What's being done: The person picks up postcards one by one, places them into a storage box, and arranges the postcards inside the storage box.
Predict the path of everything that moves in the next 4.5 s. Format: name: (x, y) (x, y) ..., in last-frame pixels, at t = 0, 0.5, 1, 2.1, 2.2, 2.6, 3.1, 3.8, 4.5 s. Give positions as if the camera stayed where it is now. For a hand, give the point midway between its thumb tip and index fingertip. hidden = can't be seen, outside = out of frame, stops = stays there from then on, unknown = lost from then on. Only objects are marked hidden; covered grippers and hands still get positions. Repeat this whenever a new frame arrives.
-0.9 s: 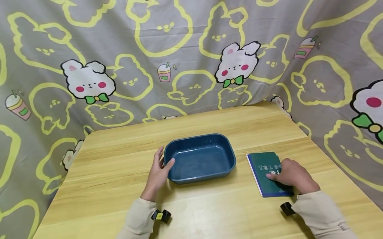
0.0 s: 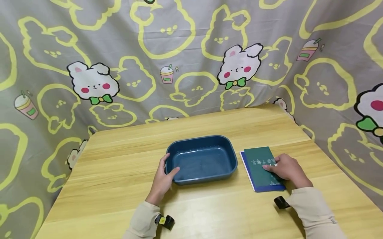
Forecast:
green postcard: (263, 167) (264, 164) (263, 159) (242, 146) (239, 146) (231, 145) (221, 146) (214, 154) (210, 161)
right hand: (271, 168) (275, 157) (274, 151) (253, 138) (251, 138) (242, 135) (230, 136) (219, 143) (211, 153)

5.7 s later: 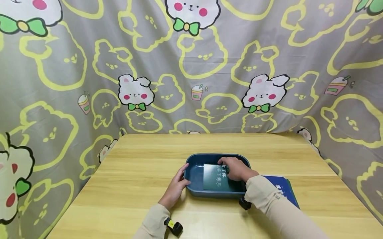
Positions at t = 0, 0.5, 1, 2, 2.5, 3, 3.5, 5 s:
blue postcard with white lettering: (281, 191) (281, 191) (281, 191) (281, 191) (290, 194) (289, 191) (289, 189) (293, 175)
right hand: (225, 170) (225, 165) (246, 156) (283, 177) (288, 188) (288, 191) (286, 186) (294, 168)

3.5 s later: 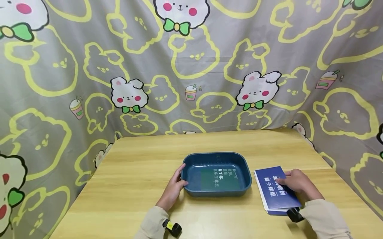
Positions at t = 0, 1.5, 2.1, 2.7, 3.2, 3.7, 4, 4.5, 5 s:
blue postcard with white lettering: (278, 188) (280, 174) (276, 168) (270, 164) (263, 160) (255, 159) (251, 159) (245, 160) (237, 161)
right hand: (282, 182) (288, 164) (285, 158) (278, 153) (270, 148) (261, 147) (256, 147) (249, 147) (241, 149)

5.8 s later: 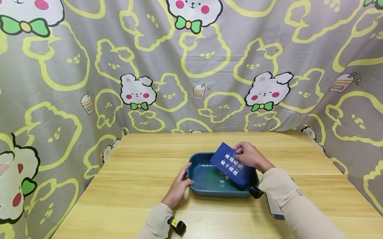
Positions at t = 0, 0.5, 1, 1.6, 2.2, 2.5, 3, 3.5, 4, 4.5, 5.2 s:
blue postcard with white lettering: (233, 165) (226, 167) (221, 171) (214, 173) (213, 174) (213, 176) stops
white postcard with gray lettering: (274, 204) (274, 204) (274, 204) (274, 204) (274, 204) (274, 204) (274, 204) (274, 204) (274, 204) (274, 204) (278, 178)
right hand: (236, 155) (228, 158) (220, 162) (214, 165) (211, 165) (210, 165) (215, 157) (238, 150) (258, 157) (274, 165) (285, 182)

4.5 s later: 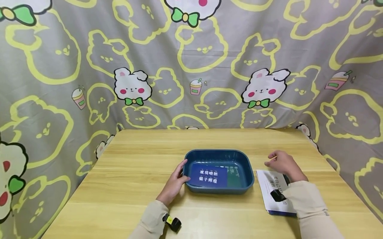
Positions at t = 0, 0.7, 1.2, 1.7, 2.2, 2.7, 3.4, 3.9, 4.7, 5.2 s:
white postcard with gray lettering: (276, 188) (278, 181) (281, 176) (281, 168) (279, 160) (277, 156) (275, 151) (273, 147) (265, 145) (259, 145)
right hand: (269, 162) (280, 179) (284, 173) (287, 162) (287, 158) (287, 155) (285, 150) (283, 145) (274, 141) (266, 140)

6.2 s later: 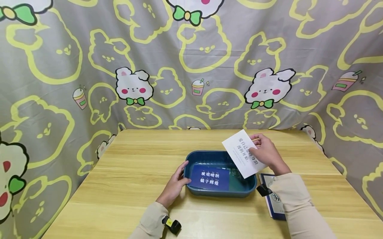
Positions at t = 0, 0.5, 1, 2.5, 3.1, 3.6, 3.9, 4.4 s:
white postcard with gray lettering: (245, 154) (241, 155) (239, 158) (231, 170) (230, 172) (227, 175) (224, 178) (224, 178)
right hand: (251, 144) (247, 146) (244, 147) (230, 160) (230, 162) (229, 171) (229, 165) (243, 156)

